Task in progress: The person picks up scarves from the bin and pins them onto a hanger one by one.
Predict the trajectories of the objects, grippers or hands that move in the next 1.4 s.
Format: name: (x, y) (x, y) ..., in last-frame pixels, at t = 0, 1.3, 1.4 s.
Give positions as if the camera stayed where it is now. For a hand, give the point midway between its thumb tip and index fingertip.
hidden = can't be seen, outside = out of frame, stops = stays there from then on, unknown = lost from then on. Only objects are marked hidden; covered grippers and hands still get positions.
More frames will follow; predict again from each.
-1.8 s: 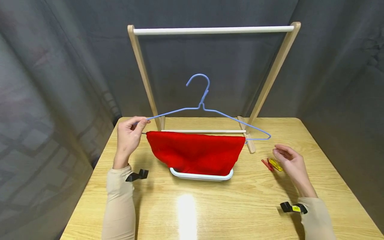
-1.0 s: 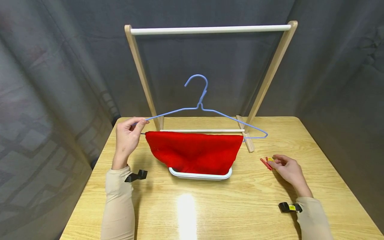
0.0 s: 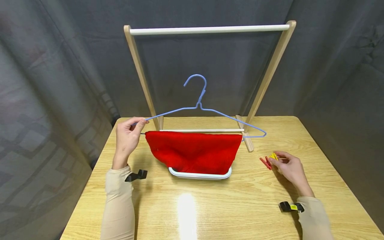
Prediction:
yellow clothespin: (274, 157) (262, 147) (261, 145)
right hand: (276, 157) (269, 147) (269, 145)

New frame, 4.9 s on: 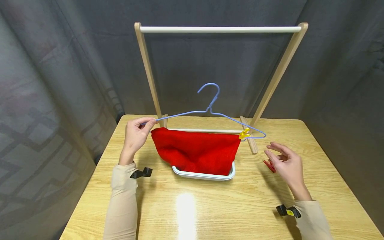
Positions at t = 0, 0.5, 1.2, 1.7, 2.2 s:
right hand: (272, 149) (276, 156) (275, 164) stops

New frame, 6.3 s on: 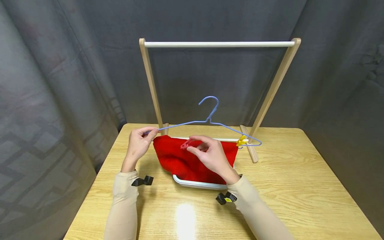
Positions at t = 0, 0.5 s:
red clothespin: (187, 144) (172, 140)
right hand: (190, 144) (176, 140)

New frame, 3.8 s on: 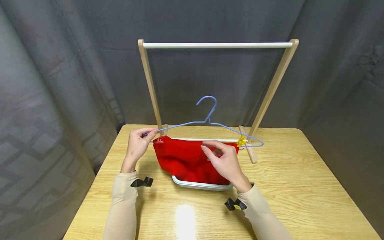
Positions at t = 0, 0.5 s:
right hand: (204, 148) (231, 142)

